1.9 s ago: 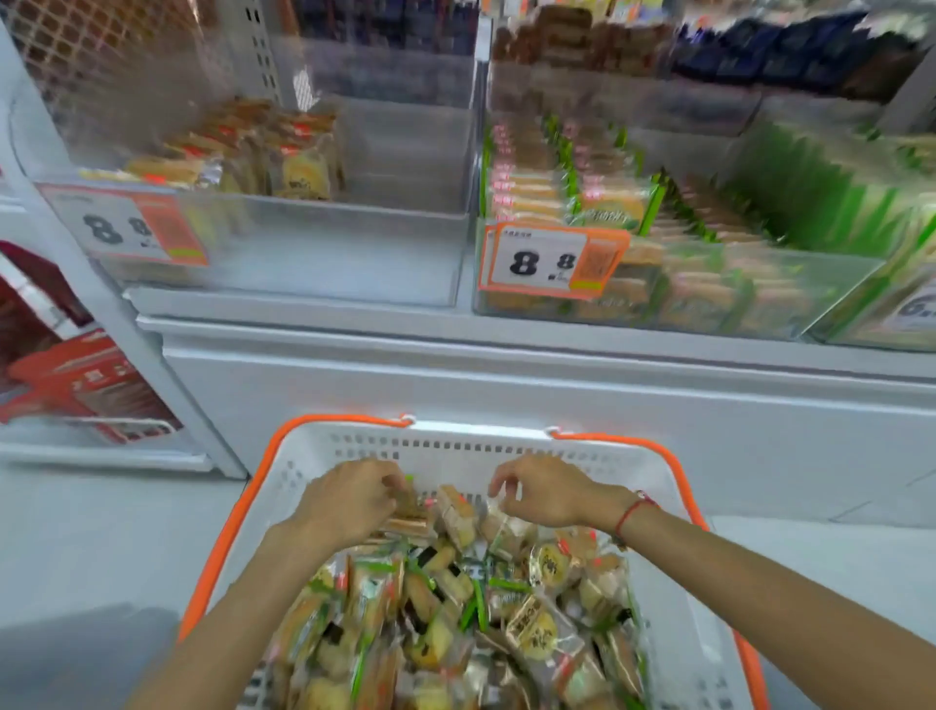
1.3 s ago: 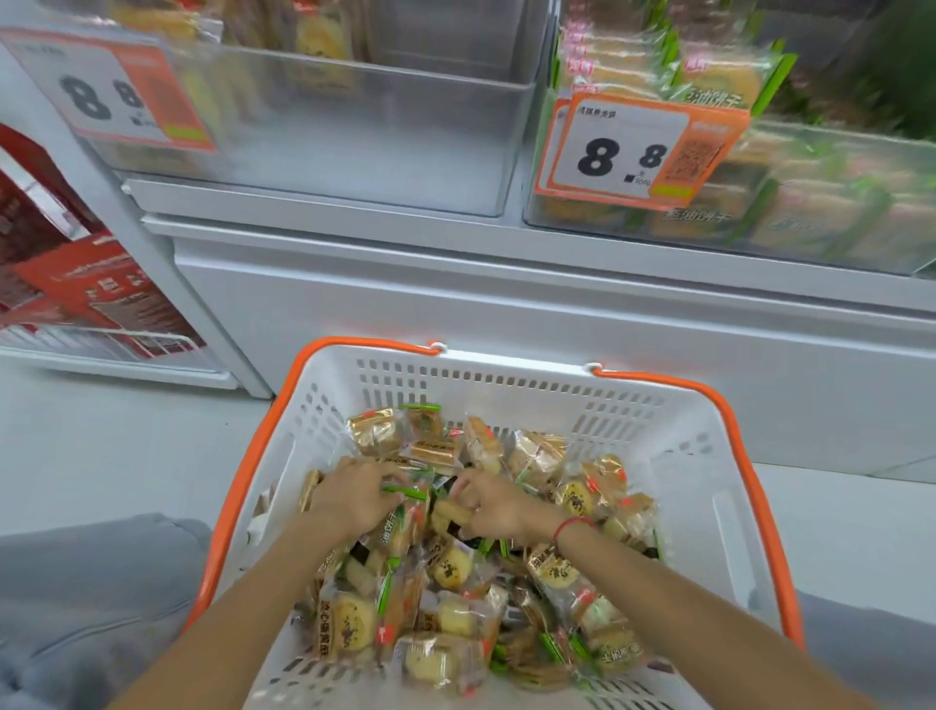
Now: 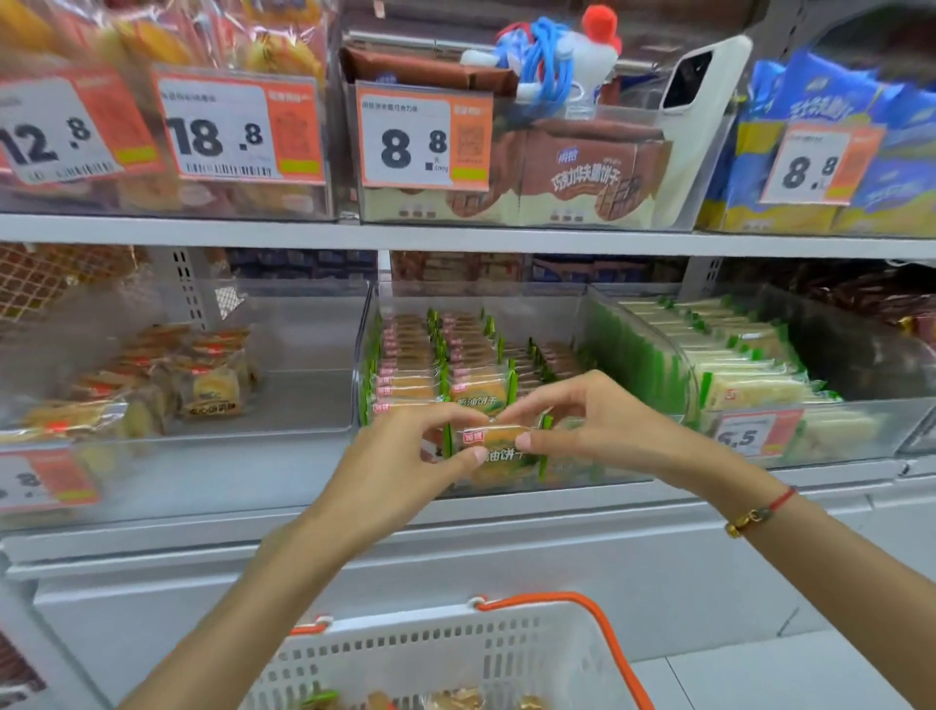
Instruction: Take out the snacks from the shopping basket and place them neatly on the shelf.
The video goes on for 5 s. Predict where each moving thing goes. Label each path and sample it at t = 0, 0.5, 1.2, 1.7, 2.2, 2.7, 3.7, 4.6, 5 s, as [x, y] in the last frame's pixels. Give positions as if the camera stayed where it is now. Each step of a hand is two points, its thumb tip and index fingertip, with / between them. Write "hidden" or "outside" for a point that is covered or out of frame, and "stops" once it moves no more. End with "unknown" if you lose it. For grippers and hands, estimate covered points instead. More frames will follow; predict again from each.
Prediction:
green-edged biscuit packet: [494, 447] [445, 357] [479, 372] [491, 394] [488, 394] [489, 414] stops
left hand: [490, 450]/[496, 420] [428, 372]/[432, 350] [462, 379]/[467, 358] [491, 394]/[490, 357] [477, 395]/[483, 381] [433, 429]/[446, 400] outside outside [403, 675]/[410, 641]
right hand: [506, 445]/[490, 423] [502, 408]/[511, 413] [518, 382]/[518, 382] [515, 369]/[514, 374] [497, 411]/[489, 393] [516, 434]/[508, 415] outside outside [418, 655]/[404, 667]

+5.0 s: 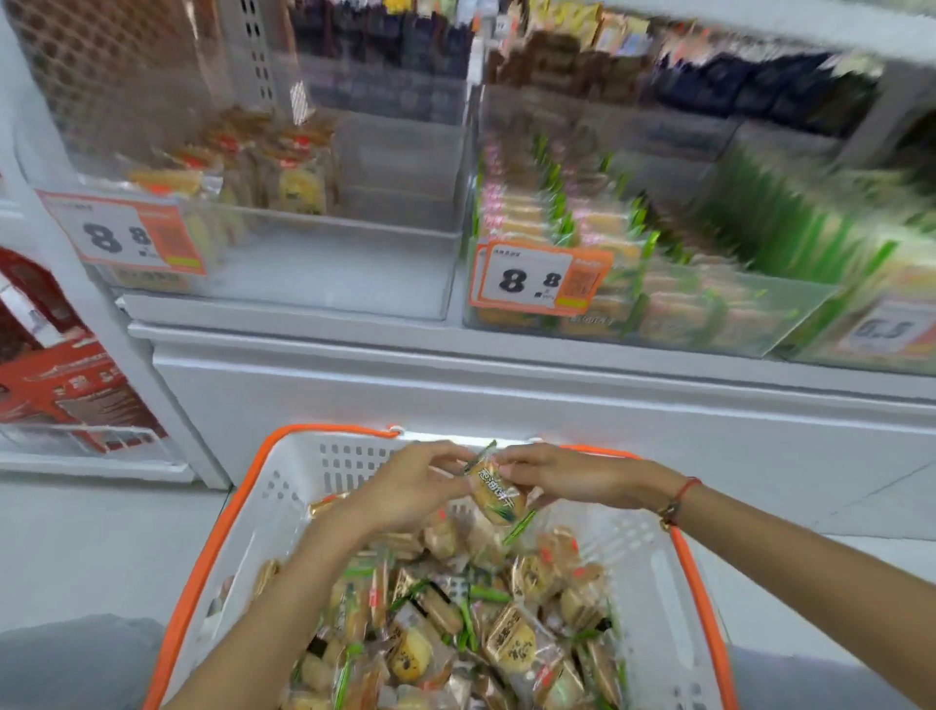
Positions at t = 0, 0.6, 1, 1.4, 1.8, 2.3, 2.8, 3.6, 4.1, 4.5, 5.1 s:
green-edged biscuit packet: [497, 493] [691, 161] [657, 225] [643, 227] [649, 245] [655, 239] [648, 233] [627, 231] [621, 242] [611, 253] [619, 271]
left hand: [480, 479]/[486, 455] [675, 170]/[684, 129] [638, 223]/[647, 207] [622, 179]/[633, 184] [638, 222]/[644, 215] [651, 210]/[662, 202] [639, 196]/[662, 182] [597, 242]/[595, 223] [596, 211]/[563, 238] [593, 219]/[595, 224] [545, 263]/[562, 233]
right hand: [493, 468]/[476, 475] [697, 180]/[692, 133] [658, 233]/[651, 194] [657, 244]/[667, 207] [669, 228]/[661, 234] [641, 212]/[643, 224] [649, 203]/[657, 220] [661, 257]/[628, 223] [639, 240]/[616, 221] [635, 249]/[598, 235] [634, 299]/[621, 277]

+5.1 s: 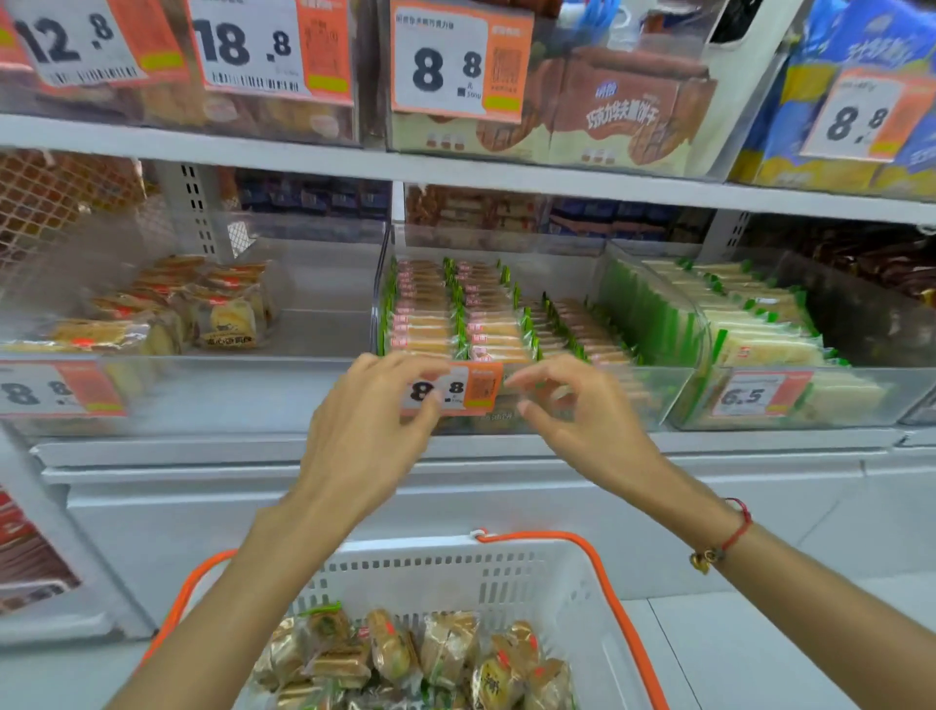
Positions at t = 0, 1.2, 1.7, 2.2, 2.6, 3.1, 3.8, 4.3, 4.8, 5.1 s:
round yellow cake in clear wrapper: hidden outside [454, 643] [361, 452] [200, 291] [234, 331] [210, 330] stops
left hand: [434, 385]/[448, 356] outside/[321, 693] [434, 642]/[438, 623] [337, 493]/[355, 462] [21, 332]/outside outside [3, 309]/outside [50, 301]/outside [240, 577]/[246, 545] outside/[258, 702]
right hand: [519, 404]/[503, 387] outside [428, 614]/[420, 568] [365, 475]/[381, 433] [209, 294]/[215, 253] [228, 316]/[236, 303] [205, 318]/[201, 303] [198, 332]/[187, 312] [354, 582]/[344, 571] outside/[322, 706]

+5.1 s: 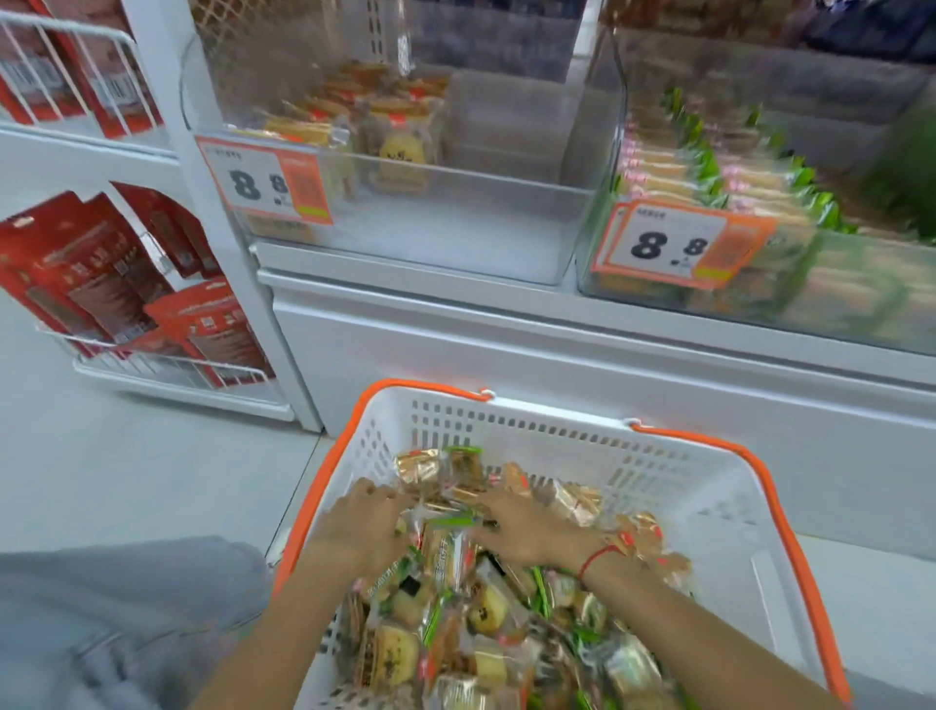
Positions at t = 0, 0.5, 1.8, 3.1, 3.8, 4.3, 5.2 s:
green-edged biscuit packet: hidden hidden [904, 133] [774, 127] [808, 116] stops
left hand: [408, 529]/[415, 503] [417, 546]/[417, 497] [652, 62]/[646, 12] [628, 76]/[625, 79] [633, 56]/[615, 49] [649, 338]/[645, 306] [472, 567]/[485, 513]
right hand: [464, 530]/[468, 523] [450, 558]/[449, 518] [895, 157]/[911, 118] [762, 120]/[763, 105] [814, 153]/[813, 109] [700, 392]/[685, 375] [576, 591]/[548, 553]

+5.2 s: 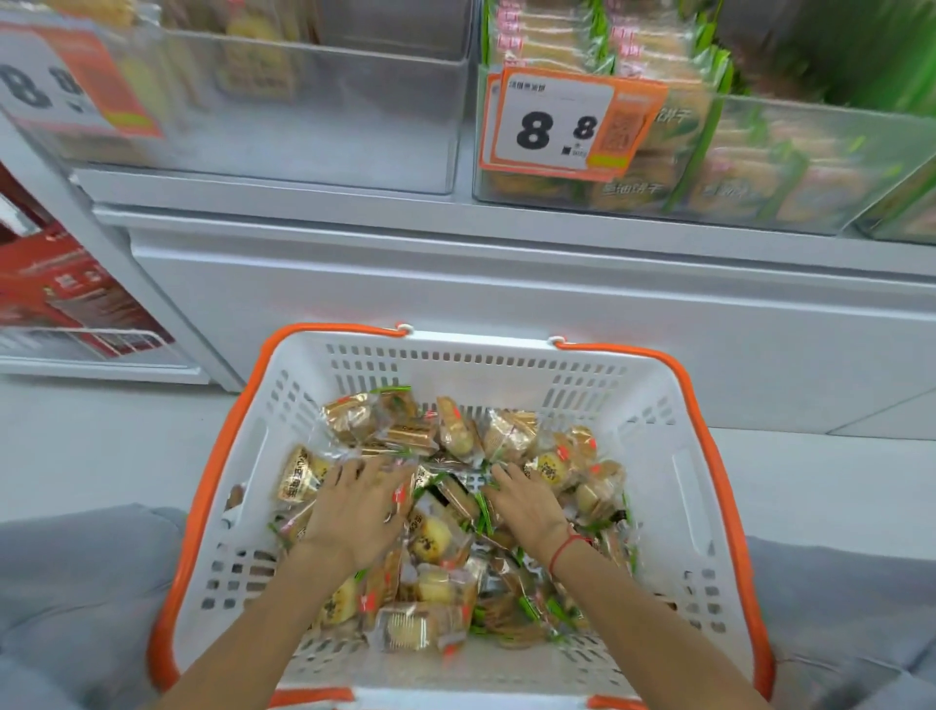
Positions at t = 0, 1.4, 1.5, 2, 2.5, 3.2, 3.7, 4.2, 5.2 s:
green-edged biscuit packet: hidden [724, 63] outside outside outside outside stops
round yellow cake in clear wrapper: [551, 468] [551, 468] [551, 468] [551, 468] [551, 468] [551, 468] [551, 468] [550, 476] [490, 464]
left hand: [406, 501]/[416, 447] outside outside outside outside outside [582, 148]/[587, 122] [424, 517]/[437, 472] [476, 436]/[474, 405]
right hand: [515, 506]/[488, 476] [731, 97]/[752, 37] [787, 15]/outside outside outside [732, 5]/outside [644, 273]/[627, 253] [559, 497]/[545, 491] [495, 436]/[495, 443]

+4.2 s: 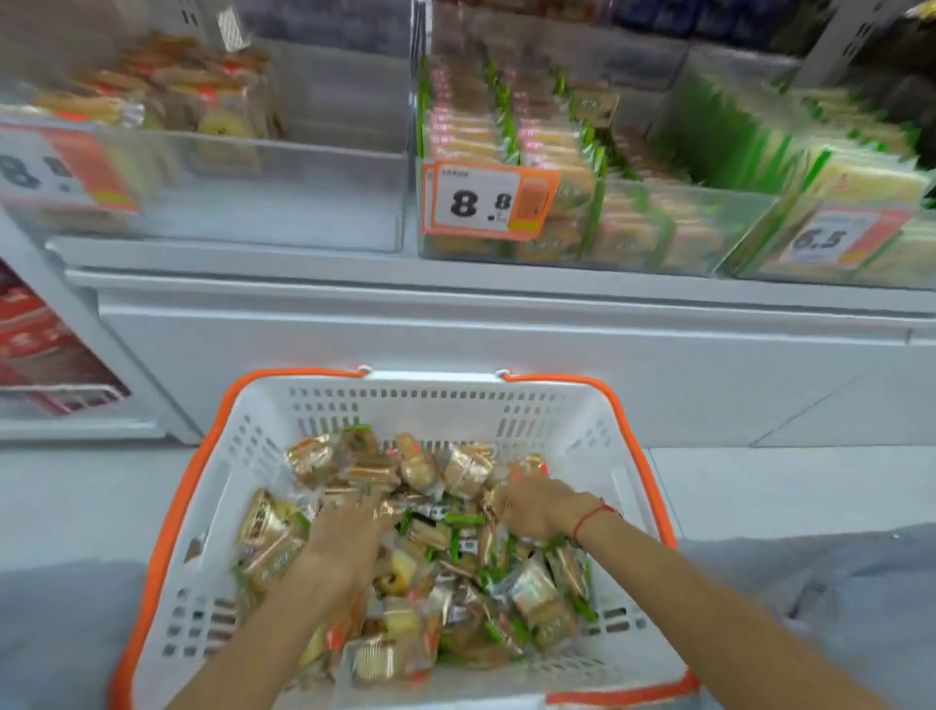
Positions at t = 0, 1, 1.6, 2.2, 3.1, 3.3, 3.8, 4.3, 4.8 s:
round yellow cake in clear wrapper: [505, 501] [446, 489] [335, 246] [216, 95] [205, 144] [190, 136] [210, 149] stops
left hand: [387, 550]/[399, 507] [432, 464]/[431, 437] [306, 237]/[304, 223] outside outside [5, 60]/outside [332, 352]/[322, 330] [311, 600]/[331, 533] [319, 595]/[341, 533]
right hand: [514, 520]/[502, 517] [450, 463]/[450, 469] [356, 259]/[365, 221] [227, 93]/[233, 50] [193, 134]/[186, 99] [173, 108]/[170, 67] [421, 359]/[411, 330] [378, 576]/[382, 561] [413, 600]/[436, 609]

